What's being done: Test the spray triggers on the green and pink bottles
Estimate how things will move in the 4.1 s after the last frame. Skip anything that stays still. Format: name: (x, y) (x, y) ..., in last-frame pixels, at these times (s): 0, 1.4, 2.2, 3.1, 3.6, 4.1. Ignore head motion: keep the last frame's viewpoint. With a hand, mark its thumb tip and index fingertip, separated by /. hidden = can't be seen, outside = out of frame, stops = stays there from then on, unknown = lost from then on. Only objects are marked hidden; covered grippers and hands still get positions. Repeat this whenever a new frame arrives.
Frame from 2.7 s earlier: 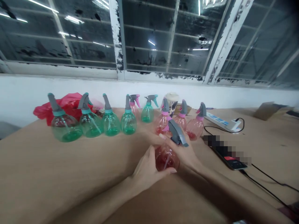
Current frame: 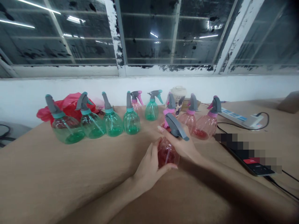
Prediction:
left hand: (176, 166)/(163, 139) (176, 166)/(163, 139) (175, 165)/(163, 140) (177, 166)/(163, 139) (169, 157)/(163, 138) (170, 157)/(163, 139)
right hand: (160, 128)/(165, 131) (162, 127)/(165, 131) (161, 131)/(160, 123) (161, 128)/(165, 131) (161, 129)/(162, 124) (162, 128)/(162, 126)

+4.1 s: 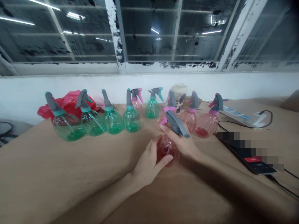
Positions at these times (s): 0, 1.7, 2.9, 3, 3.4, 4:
pink spray bottle: (169, 144) (155, 127) (150, 116) stops
pink spray bottle: (169, 113) (169, 113) (169, 113) (169, 113) (166, 118) (166, 151)
left hand: (169, 155)/(163, 137) (154, 145)/(144, 129) (154, 149)/(149, 132) (154, 149)/(149, 131) (154, 149)/(150, 132) (169, 167)/(160, 137)

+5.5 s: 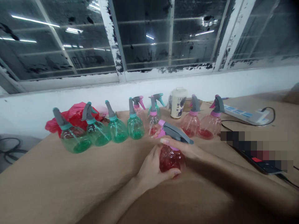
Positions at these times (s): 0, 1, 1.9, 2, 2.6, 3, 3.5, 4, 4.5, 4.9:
left hand: (178, 171)/(168, 144) (179, 174)/(167, 143) (183, 179)/(171, 144) (182, 179)/(170, 144) (182, 180)/(170, 145) (183, 180)/(172, 145) (183, 179)/(172, 144) (184, 180)/(172, 143) (184, 179)/(172, 143) (185, 182)/(175, 146)
right hand: (161, 139)/(159, 139) (162, 138)/(161, 134) (162, 136)/(164, 137) (163, 135)/(163, 137) (164, 136)/(164, 136) (162, 138)/(163, 140) (162, 138)/(163, 138) (164, 139)/(162, 135) (165, 138)/(168, 143) (165, 138)/(171, 146)

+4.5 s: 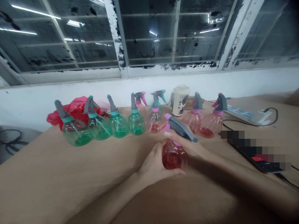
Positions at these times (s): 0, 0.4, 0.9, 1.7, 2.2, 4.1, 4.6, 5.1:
pink spray bottle: (175, 149) (175, 151) (175, 150) (175, 149) (175, 148) hidden (169, 117) (169, 117)
left hand: (184, 174)/(173, 140) (184, 177)/(175, 143) (184, 174)/(175, 142) (185, 176)/(176, 143) (186, 174)/(176, 141) (171, 161)/(170, 143) (170, 160)/(170, 144) (170, 159)/(171, 144)
right hand: (166, 133)/(169, 139) (166, 134)/(172, 141) (167, 133)/(164, 131) unknown

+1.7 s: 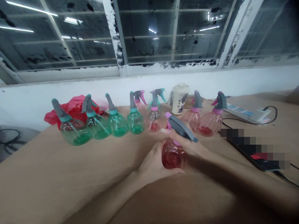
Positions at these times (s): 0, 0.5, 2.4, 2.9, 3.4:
pink spray bottle: (174, 148) (174, 146) hidden (169, 115) (169, 115)
left hand: (184, 174)/(175, 142) (185, 173)/(175, 140) (171, 160)/(169, 142) (170, 159)/(170, 143) (170, 157)/(170, 143)

